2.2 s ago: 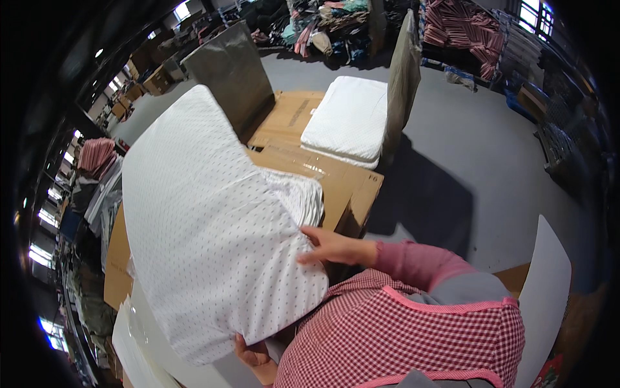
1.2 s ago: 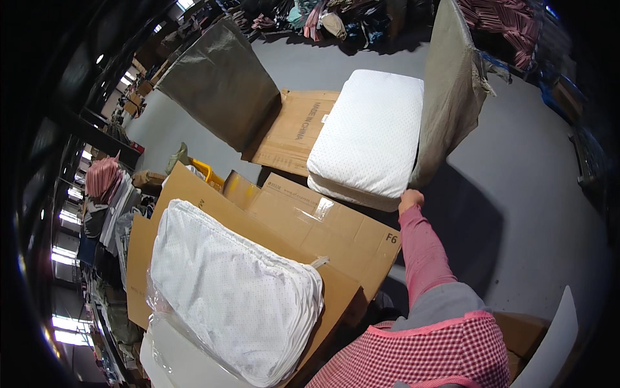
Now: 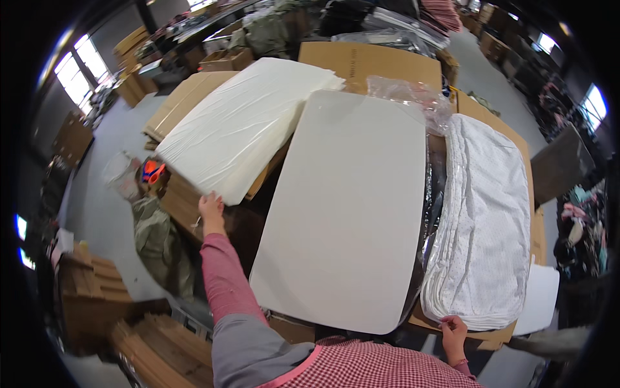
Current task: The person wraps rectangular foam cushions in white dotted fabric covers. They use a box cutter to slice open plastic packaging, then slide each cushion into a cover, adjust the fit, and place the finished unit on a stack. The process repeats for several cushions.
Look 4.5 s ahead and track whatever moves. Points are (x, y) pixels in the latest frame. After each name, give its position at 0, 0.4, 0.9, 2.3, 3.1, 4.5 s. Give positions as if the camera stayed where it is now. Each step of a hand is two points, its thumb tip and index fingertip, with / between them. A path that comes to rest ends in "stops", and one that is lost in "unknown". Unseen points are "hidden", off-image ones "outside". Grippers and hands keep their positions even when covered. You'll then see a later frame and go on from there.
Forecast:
white foam pad: (237, 124) (241, 118) (291, 174) (408, 274) (531, 279) (514, 378)
light gray rounded board: (347, 204) (347, 204) (347, 204) (360, 320) hidden hidden
left hand: (210, 194)/(210, 196) (204, 159)/(206, 171) (316, 290)/(317, 279) unknown
right hand: (449, 321)/(447, 320) (421, 314)/(420, 313) (350, 236)/(358, 233) (459, 275)/(454, 265) (598, 261)/(596, 270) (536, 387)/outside

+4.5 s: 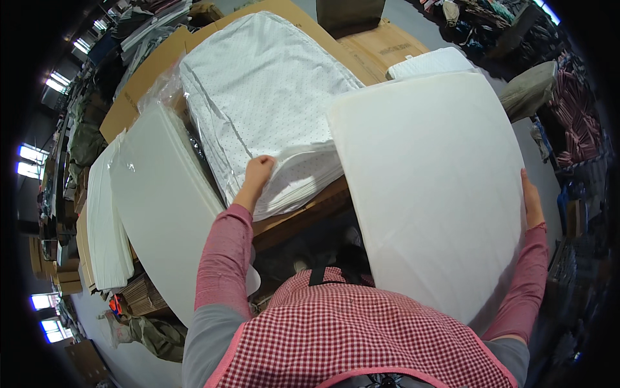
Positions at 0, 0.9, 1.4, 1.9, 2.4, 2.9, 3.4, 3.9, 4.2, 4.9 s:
white foam pad: (434, 194) (320, 202) (339, 177) (374, 181) (381, 196) (379, 197) (383, 197) (429, 194) (358, 137) (261, 207)
white dotted fabric cover: (266, 107) (282, 65) (258, 79) (248, 99) (268, 105) (320, 105) (324, 99) (317, 92) outside (201, 85)
left hand: (273, 160)/(274, 163) (249, 57)/(241, 61) (183, 177)/(183, 178) (313, 121)/(307, 103) (385, 103)/(389, 91) (238, 179)/(233, 168) (265, 195)/(270, 189) (322, 229)/(322, 218) (193, 133)/(190, 132) (154, 211)/(169, 199)
right hand: (523, 166)/(514, 177) (331, 120)/(346, 131) (409, 119)/(410, 135) (403, 96)/(413, 111) (394, 94)/(404, 100) (433, 100)/(436, 115) (436, 85)/(438, 100) (448, 60)/(437, 34) outside (302, 85)/(311, 80)

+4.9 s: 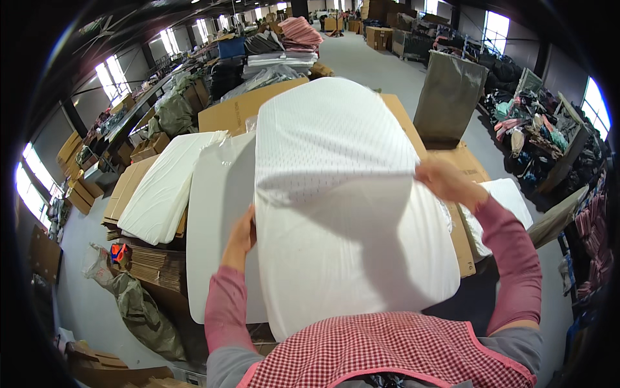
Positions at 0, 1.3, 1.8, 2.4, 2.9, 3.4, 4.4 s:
white foam pad: (354, 247) (265, 312) hidden hidden hidden hidden hidden
white dotted fabric cover: (329, 141) (340, 237) (347, 244) (356, 224) (358, 199) (353, 193) (349, 211)
left hand: (252, 206)/(266, 207) (252, 301)/(254, 297) (257, 307)/(253, 294) (293, 295)/(284, 285) (283, 273)/(275, 266) (273, 274)/(268, 267) (273, 244)/(285, 223)
right hand: (420, 178)/(425, 177) (441, 265)/(436, 262) (443, 299)/(442, 296) (357, 306)/(357, 307) (320, 269)/(297, 256) (310, 267)/(286, 264) (419, 265)/(438, 260)

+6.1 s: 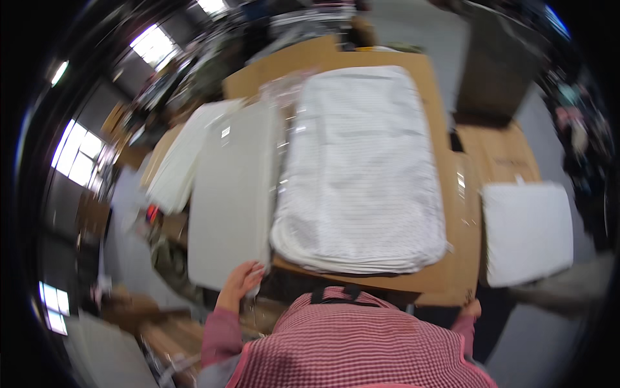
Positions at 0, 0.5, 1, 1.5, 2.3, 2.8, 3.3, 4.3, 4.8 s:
white foam pad: (186, 155) (186, 155) (186, 155) (186, 155) (179, 167) (218, 214) (233, 211) (313, 167) (436, 274)
light gray rounded board: (232, 194) (236, 213) (240, 196) (234, 195) (234, 195) (234, 195) (263, 143) hidden hidden
left hand: (249, 264)/(255, 263) (203, 279)/(201, 288) (210, 262)/(206, 265) (183, 224)/(185, 225) (163, 200)/(164, 203) (201, 250)/(205, 252) (193, 247)/(199, 246) (218, 224)/(242, 220) (312, 294)/(335, 302)
right hand: (472, 297)/(473, 292) (440, 263)/(442, 259) (311, 273)/(310, 271) (285, 276)/(285, 274) (206, 226)/(212, 230) (247, 243)/(254, 237) (274, 255)/(283, 253) (253, 117)/(320, 107) unknown

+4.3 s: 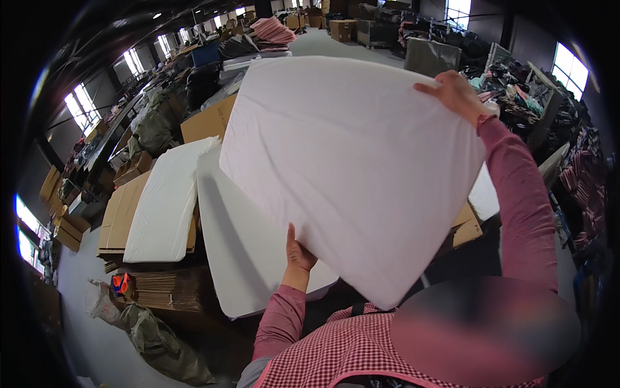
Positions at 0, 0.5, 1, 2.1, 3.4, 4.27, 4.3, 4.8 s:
white foam pad: (349, 165) (473, 190) (482, 244) (408, 259) (468, 261) (467, 225) (462, 221) (386, 231)
white dotted fabric cover: (368, 160) (368, 160) (366, 169) (375, 166) (404, 188) (402, 126) (396, 116) (357, 120)
left hand: (288, 223)/(308, 218) (427, 228)/(436, 233) (386, 233)/(383, 230) (341, 177)/(332, 176) (368, 206)/(357, 207) (396, 211)/(391, 204) (384, 195)/(379, 188) (293, 168)/(304, 162)
right hand: (417, 86)/(439, 88) (552, 129)/(547, 148) (543, 212)/(542, 227) (454, 208)/(453, 218) (481, 181)/(479, 177) (493, 103)/(487, 100) (493, 92)/(487, 87) (454, 131)/(455, 124)

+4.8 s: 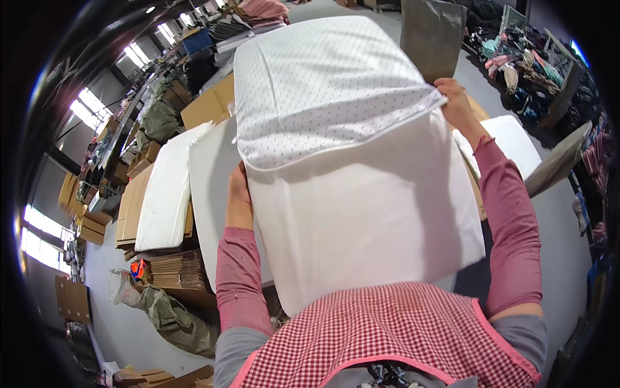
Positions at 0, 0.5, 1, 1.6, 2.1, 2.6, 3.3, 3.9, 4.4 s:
white foam pad: (363, 213) (278, 288) (299, 283) (306, 276) (304, 272) hidden hidden hidden hidden
white dotted fabric cover: (329, 92) (361, 196) (364, 188) (371, 178) (364, 179) (354, 196) (338, 180) (292, 186) (294, 184)
left hand: (245, 157)/(258, 150) (263, 271)/(267, 271) (284, 265)/(279, 266) (276, 225)/(279, 230) (257, 256)/(255, 259) (275, 253)/(289, 250) (264, 254)/(275, 251) (228, 239)/(245, 231) (232, 240)/(244, 230)
right hand: (435, 97)/(435, 88) (466, 250)/(470, 249) (380, 278)/(379, 270) (378, 266)/(375, 269) (357, 258)/(359, 271) (319, 281)/(320, 281) (369, 278)/(370, 281) (340, 277)/(345, 278) (350, 206)/(351, 203)

